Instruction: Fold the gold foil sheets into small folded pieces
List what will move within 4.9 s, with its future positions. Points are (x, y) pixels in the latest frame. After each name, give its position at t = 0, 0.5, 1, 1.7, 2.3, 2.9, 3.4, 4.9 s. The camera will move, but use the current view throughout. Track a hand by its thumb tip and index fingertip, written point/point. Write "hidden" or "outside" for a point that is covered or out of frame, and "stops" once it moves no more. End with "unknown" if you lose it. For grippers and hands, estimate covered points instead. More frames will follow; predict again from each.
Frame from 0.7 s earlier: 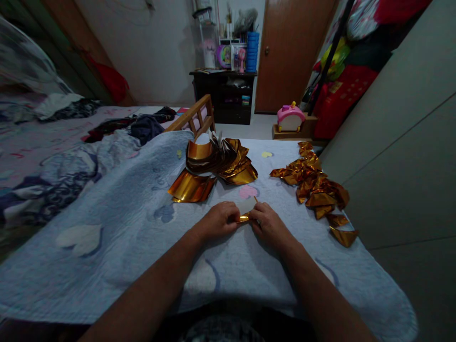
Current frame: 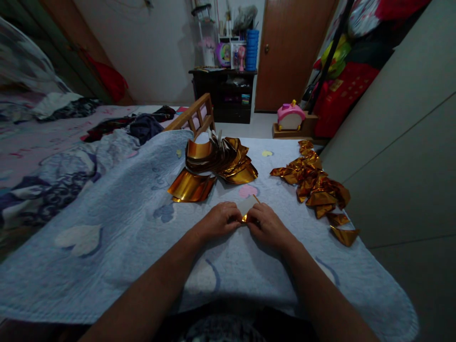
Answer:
right hand: (249, 222)/(247, 224) (247, 222)/(247, 226) (246, 218)/(248, 223) (247, 217)/(247, 221) (247, 217)/(247, 220) (248, 216)/(247, 220) (249, 216)/(247, 218) (254, 220)/(244, 205)

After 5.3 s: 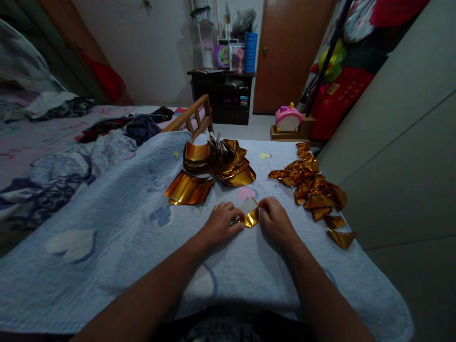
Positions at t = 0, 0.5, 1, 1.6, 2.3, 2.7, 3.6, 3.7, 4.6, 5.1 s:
left hand: (243, 225)/(244, 222) (245, 227)/(245, 222) (245, 226)/(245, 224) (243, 215)/(243, 217) (240, 211)/(241, 213) (242, 209)/(239, 203) (242, 211)/(240, 210) (242, 211)/(240, 210) (240, 213)/(239, 196) (240, 211)/(239, 196)
right hand: (263, 210)/(258, 210) (259, 213)/(255, 213) (260, 218)/(254, 213) (258, 216)/(251, 212) (257, 211)/(253, 210) (256, 209)/(260, 209) (257, 209)/(258, 208) (257, 210)/(258, 208) (249, 219)/(245, 205) (253, 227)/(245, 224)

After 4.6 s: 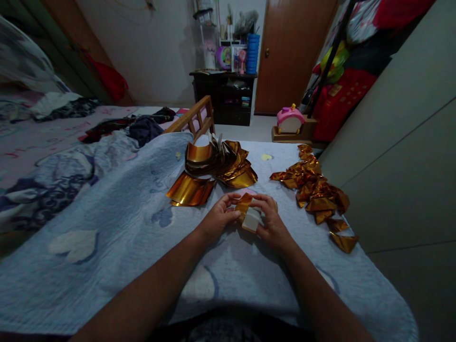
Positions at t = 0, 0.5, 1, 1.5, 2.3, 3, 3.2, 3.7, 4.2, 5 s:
left hand: (242, 215)/(241, 198) (241, 213)/(240, 198) (238, 216)/(240, 217) (239, 223)/(240, 221) (237, 221)/(241, 222) (238, 225)/(240, 222) stops
right hand: (251, 222)/(246, 208) (254, 230)/(246, 226) (244, 231)/(243, 234) (243, 226)/(242, 227) (245, 223)/(244, 225) (245, 223)/(244, 222) (245, 223)/(244, 221) (243, 224)/(243, 217) (254, 227)/(253, 211) (259, 211)/(258, 212)

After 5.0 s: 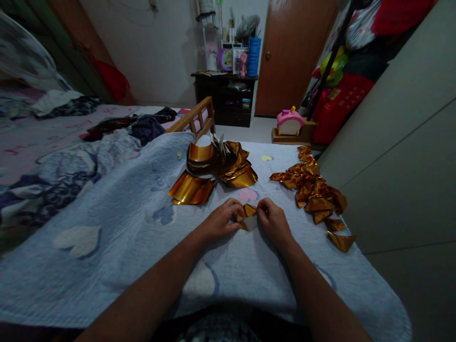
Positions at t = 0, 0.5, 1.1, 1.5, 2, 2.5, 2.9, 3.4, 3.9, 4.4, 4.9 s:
small gold foil sheet with white backing: (249, 217) (249, 204) (249, 208) (247, 214) (249, 216) (249, 217) (248, 218) (248, 219) (249, 218) (244, 221) (239, 222)
left hand: (239, 226)/(243, 221) (248, 220)/(240, 208) (248, 218)/(240, 192) (246, 221)/(246, 212) (246, 222)/(250, 212) (246, 221)/(252, 214) (245, 222)/(251, 215) (244, 221)/(252, 211) (247, 213)/(245, 202) (245, 211)/(244, 207) (244, 207)/(243, 207)
right hand: (259, 210)/(257, 211) (253, 211)/(258, 199) (248, 217)/(252, 201) (251, 219)/(251, 200) (255, 210)/(254, 201) (255, 208)/(252, 208) (251, 209)/(247, 211) (252, 209)/(248, 211) (258, 206)/(258, 208) (256, 210)/(255, 203) (252, 219)/(245, 218)

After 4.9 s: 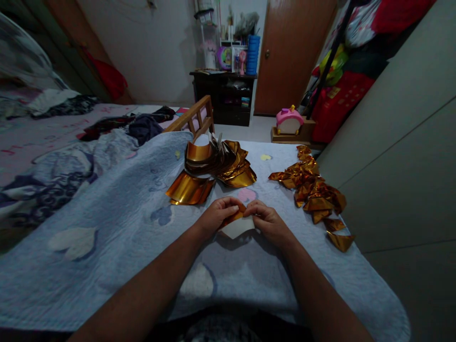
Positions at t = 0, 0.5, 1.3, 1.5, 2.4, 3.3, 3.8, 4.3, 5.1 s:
small gold foil sheet with white backing: (237, 222) (244, 208) (242, 210) (243, 210) (240, 215) (243, 213) stops
left hand: (242, 207)/(242, 207) (234, 197)/(234, 193) (232, 206)/(239, 202) (228, 211)/(242, 200) (235, 211)/(239, 210) (243, 222)/(242, 223) (240, 223)/(240, 224) (242, 221)/(241, 223) (242, 221)/(243, 218)
right hand: (251, 220)/(244, 219) (258, 210)/(252, 208) (260, 219)/(251, 214) (261, 219)/(252, 214) (252, 223)/(247, 224) (250, 221)/(246, 216) (253, 223)/(246, 218) (250, 220)/(246, 218) (248, 219)/(245, 216)

